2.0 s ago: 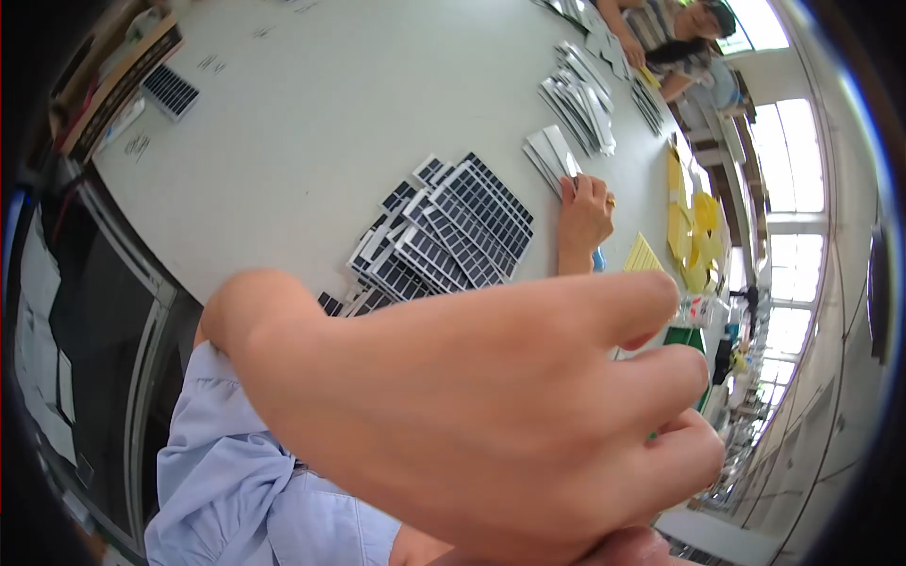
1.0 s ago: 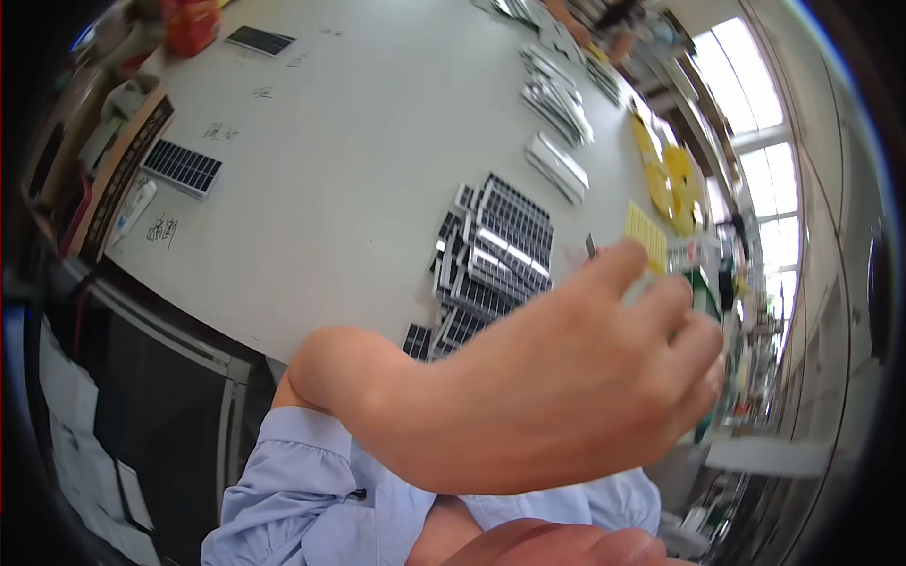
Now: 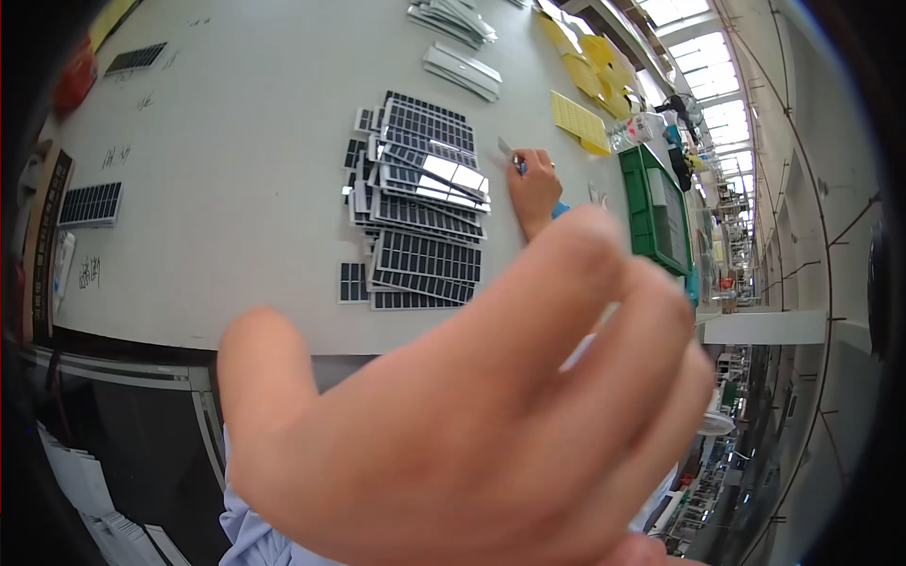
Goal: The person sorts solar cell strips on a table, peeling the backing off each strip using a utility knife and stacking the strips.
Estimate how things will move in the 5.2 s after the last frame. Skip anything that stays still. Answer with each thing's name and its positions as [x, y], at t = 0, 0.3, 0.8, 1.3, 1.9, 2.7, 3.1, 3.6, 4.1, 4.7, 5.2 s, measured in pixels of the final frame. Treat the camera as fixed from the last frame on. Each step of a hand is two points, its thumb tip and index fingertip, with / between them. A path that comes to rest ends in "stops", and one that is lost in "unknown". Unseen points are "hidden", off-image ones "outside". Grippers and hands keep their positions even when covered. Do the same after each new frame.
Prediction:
blue utility knife: [522, 168] [518, 162] [513, 129] [489, 114] [493, 104] [556, 106] [508, 94] [518, 97] [524, 100] [510, 103] [488, 104]
solar cell strip: [428, 112] [428, 112] [428, 112] [434, 116] [440, 108] [409, 74] [98, 180] [92, 209] [113, 187] [103, 190] [103, 190]
left hand: [635, 357]/[645, 366] [604, 387]/[602, 362] [562, 316]/[561, 302] [400, 128]/[403, 91] [402, 103]/[409, 88] [374, 47]/[368, 48] [68, 145]/[71, 146] [62, 194]/[65, 168] [124, 197]/[115, 178] [396, 107]/[386, 77] [397, 92]/[394, 79]
right hand: [512, 164]/[515, 156] [508, 160]/[508, 150] [497, 132]/[497, 123] [468, 134]/[473, 112] [479, 116]/[477, 105] [556, 68]/[546, 63] [492, 89]/[494, 85] [507, 86]/[504, 81] [507, 100]/[505, 96] [496, 110]/[494, 106] [476, 111]/[475, 104]

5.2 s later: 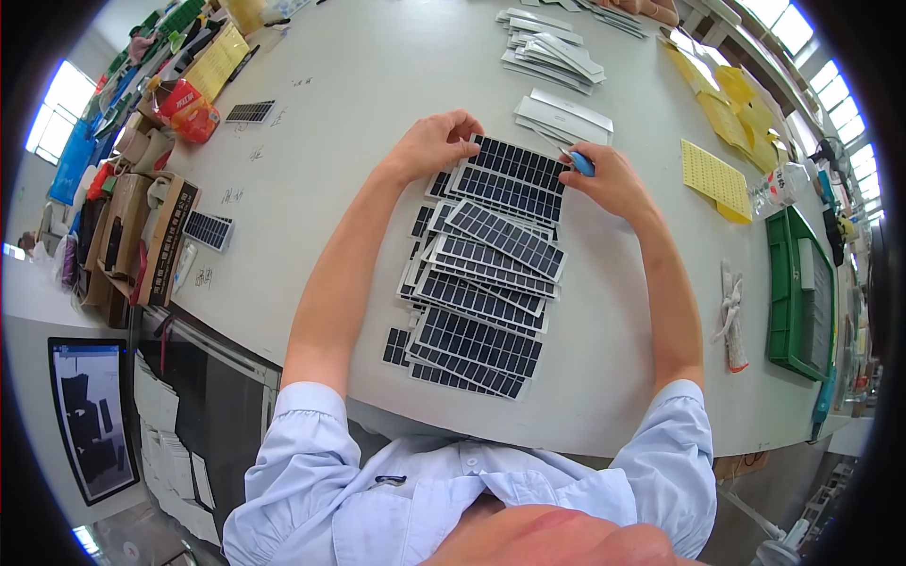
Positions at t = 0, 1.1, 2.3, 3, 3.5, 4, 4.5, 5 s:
blue utility knife: [580, 163] [587, 152] [581, 167] [576, 182] [583, 180] [637, 162] [604, 147] [574, 172]
solar cell strip: [507, 194] [507, 194] [521, 175] hidden hidden hidden hidden hidden
solar cell strip: [505, 238] [505, 238] [505, 238] [518, 209] [526, 182] [576, 114] hidden hidden
solar cell strip: hidden hidden hidden [518, 170] [518, 170] [518, 170] [538, 146] hidden
solar cell strip: hidden hidden hidden hidden [511, 201] [511, 201] [509, 195] [514, 174]
left hand: [476, 154]/[475, 139] [475, 143]/[471, 129] [469, 178]/[470, 149] [459, 178]/[460, 150] [456, 202]/[461, 174] [460, 172]/[462, 148] [449, 183]/[458, 153] [457, 188]/[463, 149]
right hand: [565, 172]/[568, 163] [564, 161]/[568, 155] [562, 176]/[565, 166] [553, 205]/[557, 173] [568, 215]/[573, 185] [604, 141]/[608, 136] [576, 158]/[585, 151] [555, 171]/[559, 159]

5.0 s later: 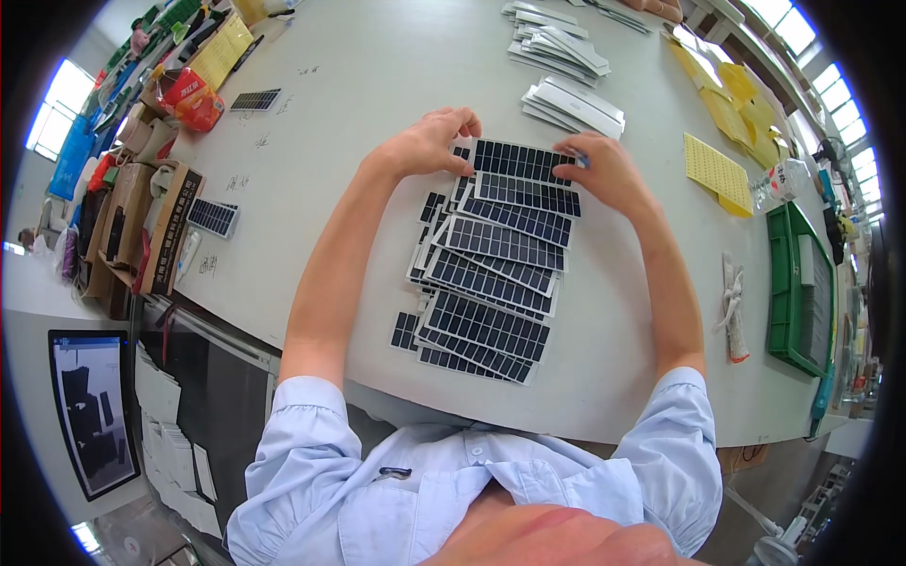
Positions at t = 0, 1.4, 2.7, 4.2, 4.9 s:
blue utility knife: [580, 161] [657, 156] [645, 125] [610, 142] [628, 138]
solar cell strip: [528, 195] [588, 105] hidden hidden hidden
solar cell strip: [517, 221] [513, 201] [594, 92] hidden hidden
solar cell strip: hidden [526, 190] [513, 179] [528, 104] [532, 178]
left hand: [466, 175]/[471, 137] [460, 175]/[460, 152] [464, 167]/[463, 146] [501, 81]/[512, 92] [558, 120]/[565, 153]
right hand: [562, 160]/[565, 148] [615, 122]/[619, 120] [622, 119]/[626, 117] [573, 131]/[571, 132] [584, 133]/[587, 127]

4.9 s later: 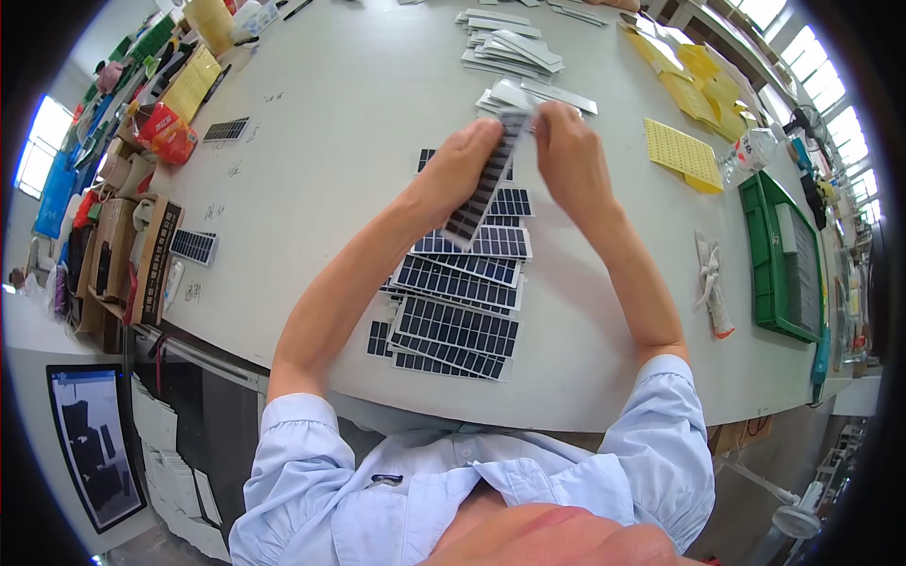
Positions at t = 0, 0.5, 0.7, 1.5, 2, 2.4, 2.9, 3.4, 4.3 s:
blue utility knife: [573, 127] [585, 123] [590, 122] [547, 158] [496, 172] [562, 152] [542, 170] [560, 146] [584, 112]
solar cell strip: [486, 178] [485, 181] [496, 177] [491, 177] [470, 156] [481, 161] [472, 151] [540, 95] hidden
solar cell strip: [464, 163] [464, 163] [464, 163] [464, 163] [464, 163] [464, 163] [464, 163] [464, 163] [523, 89]
solar cell strip: [501, 202] [501, 202] [501, 202] [501, 202] [501, 202] [501, 202] [501, 202] [501, 202] [464, 196]
left hand: [498, 119]/[510, 150] [495, 121]/[507, 149] [502, 119]/[507, 144] [490, 115]/[506, 135] [471, 108]/[494, 127] [471, 110]/[472, 132] [448, 110]/[457, 113] [418, 175]/[416, 143] [427, 207]/[427, 180]
right hand: [530, 129]/[533, 123] [530, 137]/[533, 132] [565, 108]/[565, 114] [500, 173]/[507, 78] [499, 166]/[504, 161] [517, 158]/[522, 130] [505, 183]/[508, 178] [570, 112]/[573, 109] [565, 111]/[567, 106]

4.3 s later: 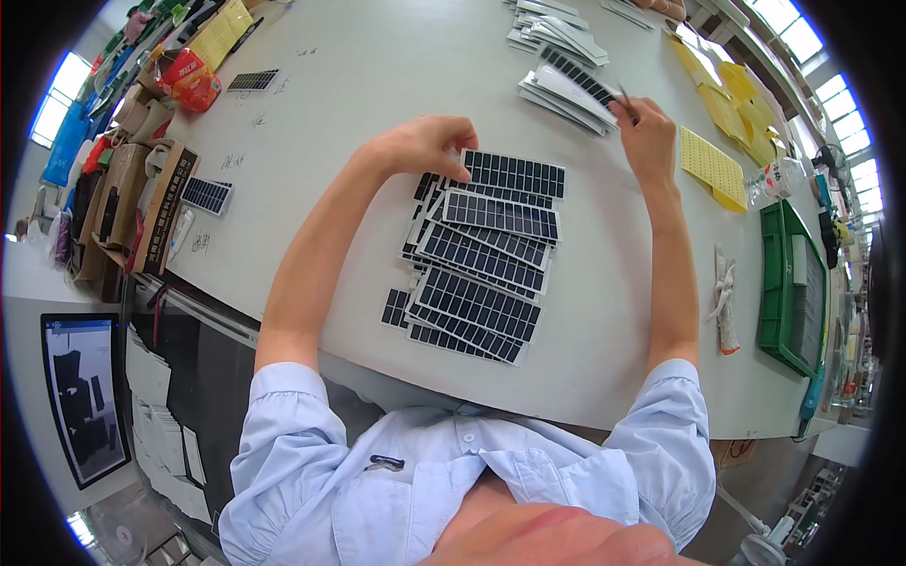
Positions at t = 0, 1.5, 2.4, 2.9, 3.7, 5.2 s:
blue utility knife: [630, 110] [600, 136] hidden hidden hidden hidden
solar cell strip: [514, 173] [565, 98] hidden hidden hidden hidden
solar cell strip: [510, 195] [505, 162] [537, 121] [537, 121] [537, 121] hidden
solar cell strip: [500, 215] [500, 215] [518, 174] [513, 163] stops
solar cell strip: hidden [502, 222] [506, 200] [505, 185] [499, 195] hidden
left hand: [461, 180]/[464, 152] [449, 176]/[456, 145] [466, 190]/[462, 155] [454, 190]/[451, 160] [448, 201]/[449, 172] [471, 213]/[467, 176]
right hand: [611, 106]/[613, 102] [579, 135]/[584, 124] [551, 173]/[560, 156] [551, 182]/[553, 167] [556, 174]/[558, 157] [531, 238]/[534, 201]

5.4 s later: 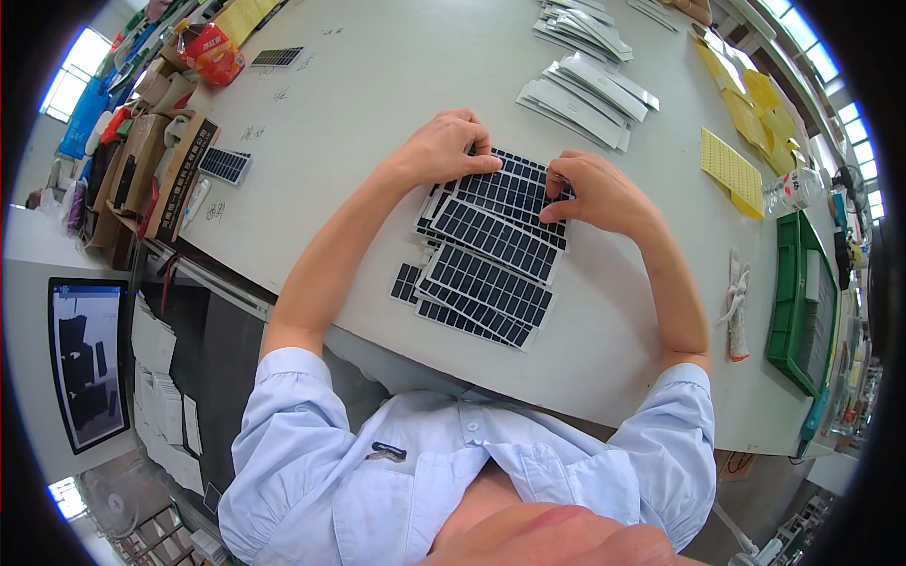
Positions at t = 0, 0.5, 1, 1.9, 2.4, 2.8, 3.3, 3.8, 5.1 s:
blue utility knife: hidden hidden hidden [656, 161] [667, 165] hidden hidden hidden [607, 157]
solar cell strip: [521, 166] [519, 164] [552, 141] hidden hidden hidden hidden hidden hidden
solar cell strip: [510, 194] [511, 193] [526, 176] [519, 164] [570, 98] hidden hidden hidden hidden
solar cell strip: [495, 239] [495, 239] [495, 239] [495, 239] [495, 239] [495, 239] [495, 239] [507, 229] [524, 128]
solar cell strip: hidden hidden [516, 200] [516, 200] [516, 200] [522, 190] [529, 174] [586, 89] hidden
left hand: [496, 176]/[481, 159] [480, 154]/[472, 138] [468, 174]/[471, 138] [464, 169]/[468, 131] [453, 191]/[467, 151] [466, 186]/[472, 159] [462, 176]/[466, 160] [454, 221]/[474, 180] [453, 85]/[475, 103]
right hand: [549, 221]/[554, 186] [548, 217]/[552, 183] [585, 151]/[590, 145] [588, 129]/[599, 128] [596, 128]/[606, 126] [553, 209]/[561, 182] [576, 175]/[579, 165] [624, 113]/[625, 105] [555, 160]/[565, 165]

